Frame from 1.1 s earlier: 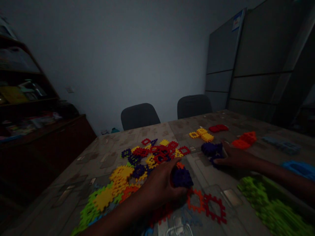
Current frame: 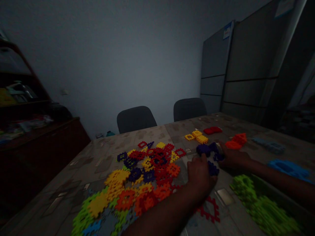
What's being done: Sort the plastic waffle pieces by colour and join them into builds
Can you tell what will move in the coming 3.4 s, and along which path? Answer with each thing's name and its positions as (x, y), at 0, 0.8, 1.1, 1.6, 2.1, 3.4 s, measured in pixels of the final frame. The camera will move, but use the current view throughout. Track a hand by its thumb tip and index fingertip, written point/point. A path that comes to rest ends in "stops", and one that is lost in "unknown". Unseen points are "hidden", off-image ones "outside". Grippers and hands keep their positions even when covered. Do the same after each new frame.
purple square frame piece: (219, 154) (218, 155) (218, 155) (220, 156) (221, 158) (223, 160)
left hand: (217, 179)/(204, 156) (215, 184)/(204, 160) (216, 183)/(205, 161) (214, 177)/(207, 160) (212, 184)/(210, 168) (206, 167)/(201, 156)
right hand: (216, 161)/(217, 150) (218, 162)/(213, 148) (216, 162)/(214, 152) (217, 160)/(217, 153) (215, 154)/(214, 150) (207, 146)/(206, 144)

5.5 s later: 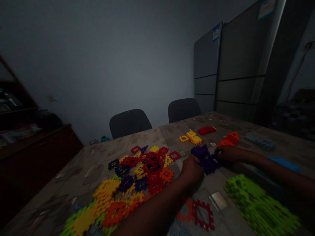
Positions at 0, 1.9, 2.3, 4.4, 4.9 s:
left hand: (204, 163)/(200, 161) (198, 152)/(197, 147) (199, 152)/(197, 147) unknown
right hand: (213, 157)/(213, 155) (199, 152)/(198, 148) (201, 153)/(199, 149) (210, 150)/(210, 147) (204, 161)/(205, 146)

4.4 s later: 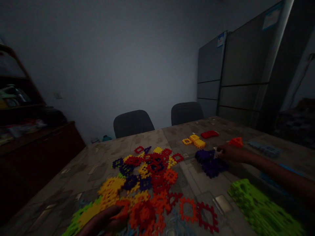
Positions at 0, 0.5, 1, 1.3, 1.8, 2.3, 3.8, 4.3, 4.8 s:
right hand: (213, 154)/(213, 151) (208, 164)/(209, 150) (221, 165)/(215, 157) (217, 169)/(214, 163) (217, 167)/(214, 162) (217, 159)/(214, 155) (212, 137)/(208, 140) unknown

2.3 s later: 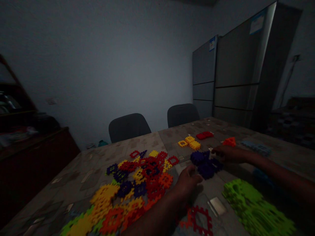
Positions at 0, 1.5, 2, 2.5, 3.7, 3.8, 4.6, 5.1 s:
left hand: (207, 176)/(200, 169) (76, 235)/(85, 221) outside/(92, 226) outside/(107, 233) outside/(92, 226) outside/(70, 214) unknown
right hand: (212, 160)/(210, 156) (206, 139)/(202, 142) unknown

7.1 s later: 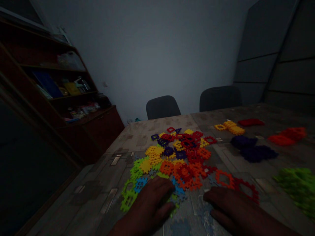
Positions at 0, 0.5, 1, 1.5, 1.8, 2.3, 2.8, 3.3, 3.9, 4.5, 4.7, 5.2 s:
grey open waffle piece: hidden (179, 203) (181, 206) (184, 211) (197, 218) (207, 216) (206, 216) (206, 216) (206, 216) (206, 216) (206, 216) (209, 222)
grey lattice waffle piece: (213, 180) (213, 180) (213, 180) (213, 180) (213, 180) (213, 180) (213, 182) (213, 184) (214, 185) (205, 206) (206, 209) (208, 216)
left hand: (171, 203)/(177, 194) (171, 208)/(178, 202) (164, 191)/(173, 197) (176, 202)/(182, 204) (192, 234)/(191, 224) outside/(193, 225) unknown
right hand: (218, 212)/(205, 207) (211, 203)/(206, 206) (209, 199)/(206, 208) (207, 203)/(195, 198) (202, 219)/(191, 209) (216, 213)/(210, 208) (216, 192)/(209, 192) (219, 182)/(215, 181) (224, 192)/(219, 188) (210, 219)/(209, 209) (220, 211)/(203, 205) (229, 230)/(197, 205)

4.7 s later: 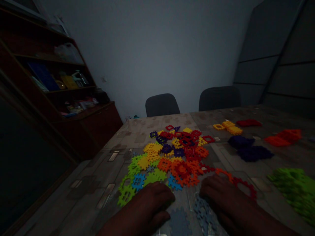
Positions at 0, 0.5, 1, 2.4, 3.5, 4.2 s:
grey lattice waffle piece: (202, 206) (204, 212) stops
small grey waffle piece: (150, 168) (150, 168) hidden (147, 175) hidden (180, 224)
left hand: (166, 218)/(175, 209) (164, 218)/(172, 210) (161, 190)/(168, 189) (150, 170)/(146, 175) unknown
right hand: (215, 208)/(199, 202) (223, 226)/(194, 202) (222, 232)/(193, 200) (221, 231)/(194, 206) (223, 234)/(193, 207) (218, 227)/(196, 201)

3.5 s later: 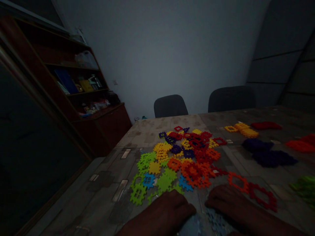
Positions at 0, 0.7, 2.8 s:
right hand: outside/(205, 209) (233, 232)/(207, 203) unknown

